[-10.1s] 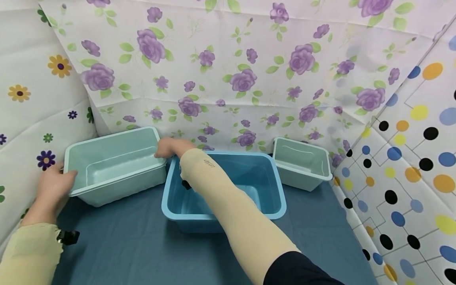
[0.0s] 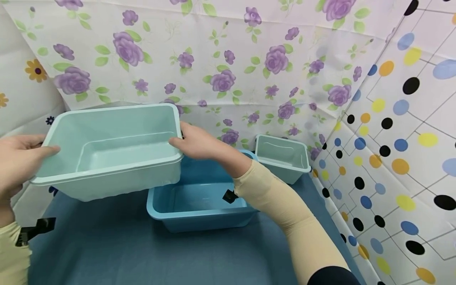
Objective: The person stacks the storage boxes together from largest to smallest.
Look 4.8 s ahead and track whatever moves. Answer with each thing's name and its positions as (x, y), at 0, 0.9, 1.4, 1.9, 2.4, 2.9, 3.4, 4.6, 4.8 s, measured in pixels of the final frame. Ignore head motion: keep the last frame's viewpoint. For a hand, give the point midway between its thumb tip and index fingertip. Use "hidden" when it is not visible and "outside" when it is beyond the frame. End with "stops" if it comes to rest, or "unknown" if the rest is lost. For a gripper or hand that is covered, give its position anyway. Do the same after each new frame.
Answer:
medium mint-green storage box: (114, 150) (129, 152) (141, 153) (155, 153) (166, 155) (174, 156) (183, 155) (196, 159) (197, 160)
left hand: (54, 139) (72, 142) (83, 141) (101, 141) (114, 142) (121, 142) (132, 142) (148, 145) (149, 146)
right hand: (169, 131) (183, 134) (193, 134) (206, 135) (215, 138) (222, 140) (231, 140) (242, 144) (244, 144)

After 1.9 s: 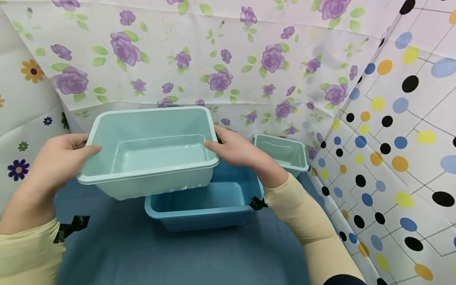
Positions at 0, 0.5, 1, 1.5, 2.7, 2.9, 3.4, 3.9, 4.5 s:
medium mint-green storage box: (152, 152) (163, 153) (171, 154) (180, 154) (193, 157) (194, 159) (196, 162) (197, 165) (197, 168)
left hand: (98, 140) (111, 141) (119, 141) (130, 141) (145, 144) (146, 145) (150, 148) (152, 152) (152, 155)
right hand: (203, 134) (212, 137) (219, 138) (228, 138) (239, 142) (240, 143) (241, 149) (241, 151) (241, 153)

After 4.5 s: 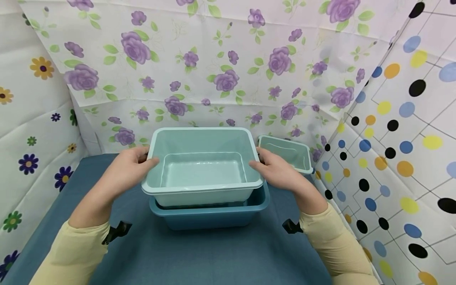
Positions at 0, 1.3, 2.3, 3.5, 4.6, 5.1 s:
medium mint-green storage box: (202, 167) (203, 171) (204, 173) (207, 176) stops
left hand: (158, 153) (161, 158) (163, 159) (168, 166) (165, 167) (164, 170)
right hand: (246, 153) (245, 160) (245, 164) (248, 166) stops

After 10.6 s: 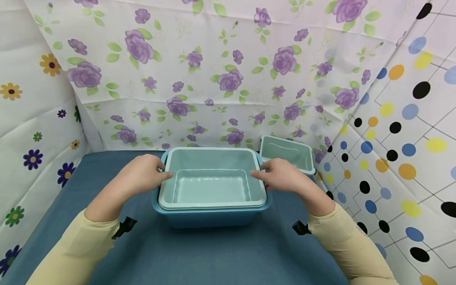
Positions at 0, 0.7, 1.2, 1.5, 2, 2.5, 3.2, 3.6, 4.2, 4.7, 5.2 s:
left hand: (169, 176) (170, 176) (170, 175) (170, 175) (169, 172) (170, 173) (180, 159) (195, 150) (210, 145) (223, 137) (231, 136)
right hand: (251, 170) (252, 170) (252, 170) (253, 170) (254, 170) (254, 169) (255, 169) (255, 168) (258, 167) (265, 164) (270, 160)

